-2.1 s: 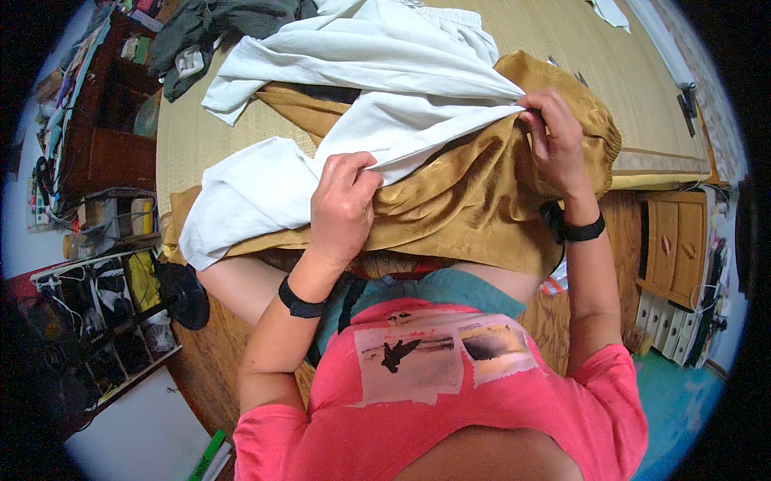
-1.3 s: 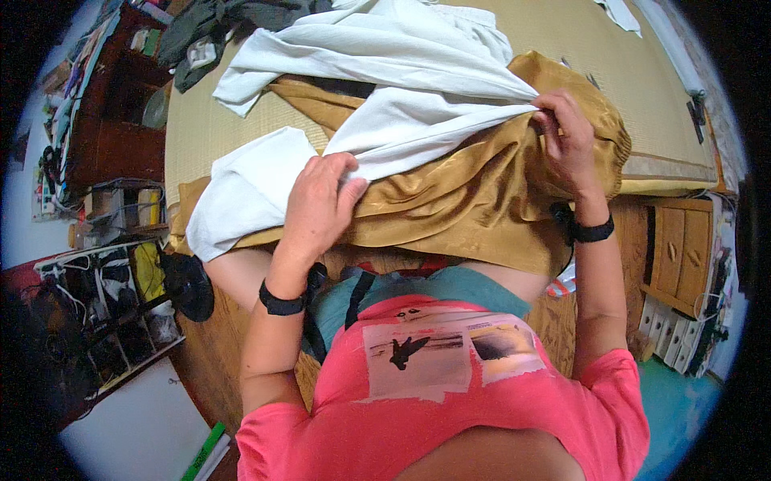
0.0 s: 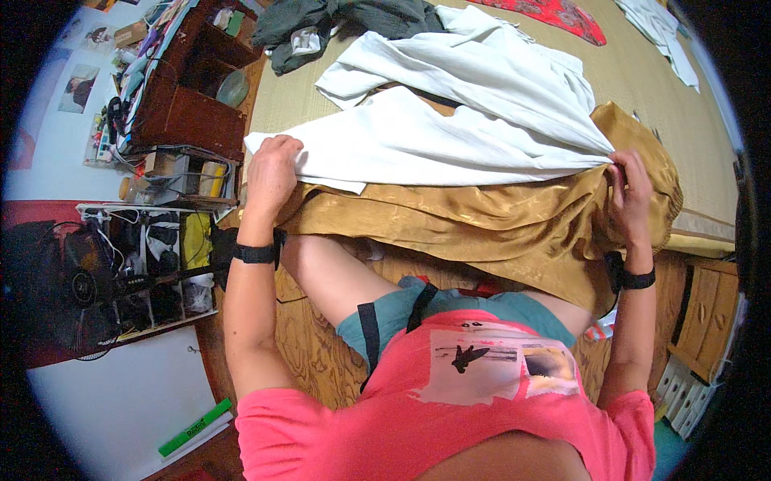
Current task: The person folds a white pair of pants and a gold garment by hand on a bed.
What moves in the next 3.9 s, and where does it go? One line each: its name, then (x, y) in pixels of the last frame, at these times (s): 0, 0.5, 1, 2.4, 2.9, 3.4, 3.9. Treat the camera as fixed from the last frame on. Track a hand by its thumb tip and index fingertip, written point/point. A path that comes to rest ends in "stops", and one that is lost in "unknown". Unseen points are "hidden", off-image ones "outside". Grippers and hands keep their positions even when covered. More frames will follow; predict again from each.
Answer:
white pants: (458, 118) (456, 105) (456, 104) (479, 110) (464, 108) (456, 119) (457, 119)
gold satin pants: (512, 222) (507, 212) (527, 222) (528, 225) (516, 225) (506, 222) (508, 221)
left hand: (286, 159)/(295, 146) (230, 133)/(234, 127) (249, 167)/(244, 164) (327, 149)/(321, 148) (386, 219)/(385, 197) (371, 224)/(359, 219) (369, 220)/(363, 214)

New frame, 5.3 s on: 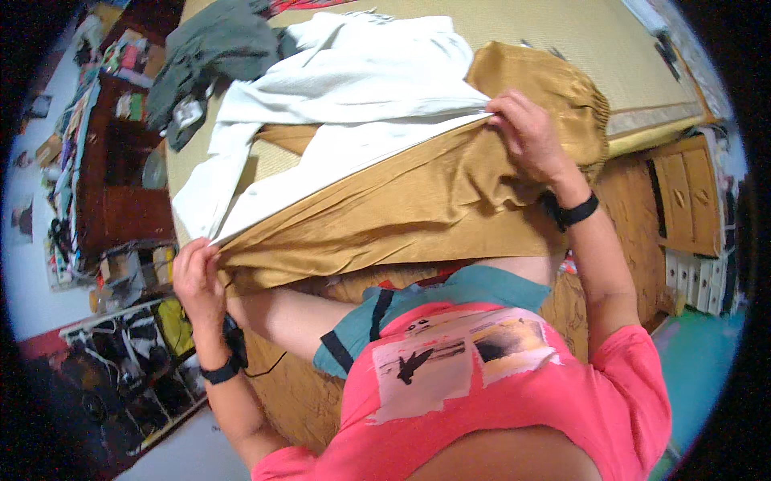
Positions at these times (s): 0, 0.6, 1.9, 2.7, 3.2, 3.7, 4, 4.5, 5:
white pants: (361, 111) (359, 107) (349, 131) (378, 108) (382, 103) (333, 158) (324, 183) (320, 197) (330, 190)
gold satin pants: (440, 192) (443, 192) (426, 198) (443, 186) (463, 186) (428, 199) (422, 215) (416, 226) (424, 218)
left hand: (210, 256)/(210, 252) (211, 249)/(212, 246) (319, 241)/(314, 230) (245, 168)/(240, 157) (281, 169)/(276, 159) (234, 307)/(229, 300) (279, 334)/(275, 330) (297, 343)/(289, 341) (305, 317)/(294, 309)
right hand: (493, 118)/(493, 110) (486, 123)/(486, 116) (333, 234)/(328, 225) (359, 212)/(360, 207) (360, 214)/(360, 208) (352, 216)/(344, 210) (367, 241)/(345, 243) (365, 248)/(346, 248) (367, 250)/(346, 248)

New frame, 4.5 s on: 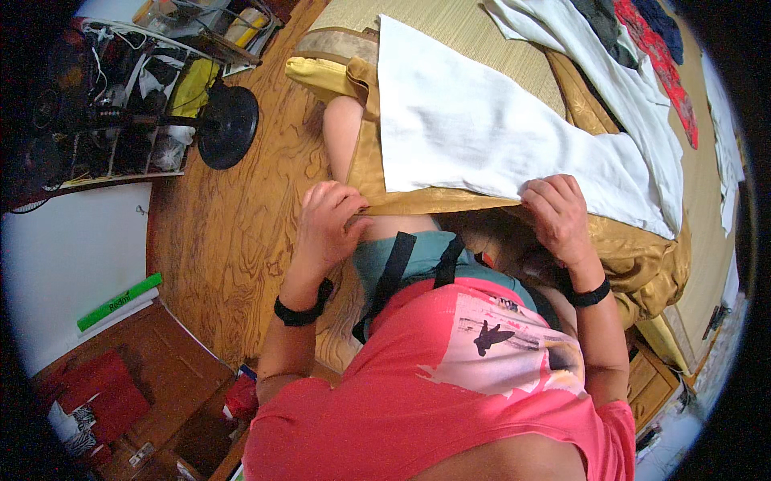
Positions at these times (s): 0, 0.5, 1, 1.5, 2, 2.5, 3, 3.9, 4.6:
white pants: (554, 138) (568, 146) (565, 143) (561, 138) (562, 146) (566, 148) (565, 144) (580, 148) (568, 145)
left hand: (366, 212)/(361, 203) (400, 196)/(402, 180) (407, 195)/(409, 184) (411, 196)/(421, 183) (379, 199)/(383, 193) (387, 214)/(393, 199) (380, 217)/(397, 203) (364, 199)/(365, 191) (373, 204)/(382, 197)
right hand: (536, 208)/(528, 192) (536, 211)/(529, 192) (538, 209)/(530, 190) (537, 207)/(531, 190) (541, 210)/(537, 194) (544, 214)/(541, 196) stops

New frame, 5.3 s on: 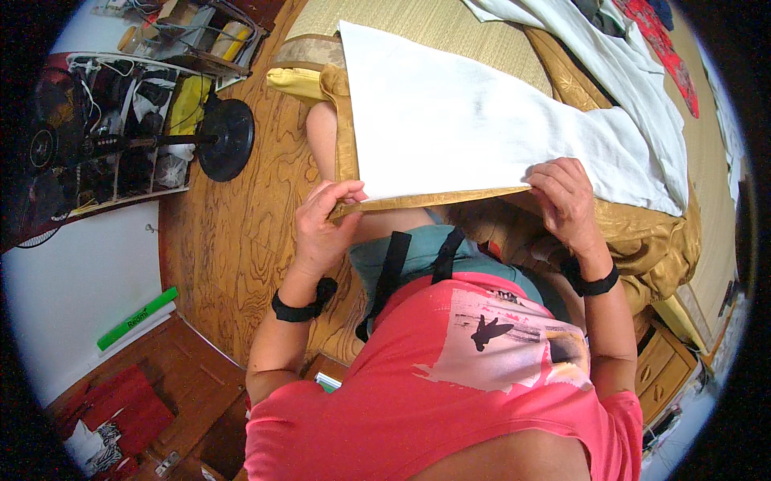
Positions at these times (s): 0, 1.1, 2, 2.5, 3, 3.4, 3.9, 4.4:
white pants: (554, 126) (570, 128) (632, 120) (612, 92) hidden outside outside outside
gold satin pants: (614, 228) (620, 232) (613, 222) (663, 231) (632, 200) (617, 194) (592, 174) (606, 188)
left hand: (356, 206)/(360, 184) (361, 197)/(367, 171) (545, 55)/(555, 36) (611, 127)/(616, 65) unknown
right hand: (537, 191)/(534, 181) (547, 189)/(543, 177) (655, 198)/(685, 185) (632, 191)/(646, 174) (627, 216)/(650, 204) (633, 221)/(656, 210) (629, 210)/(652, 200) (647, 231)/(668, 241)

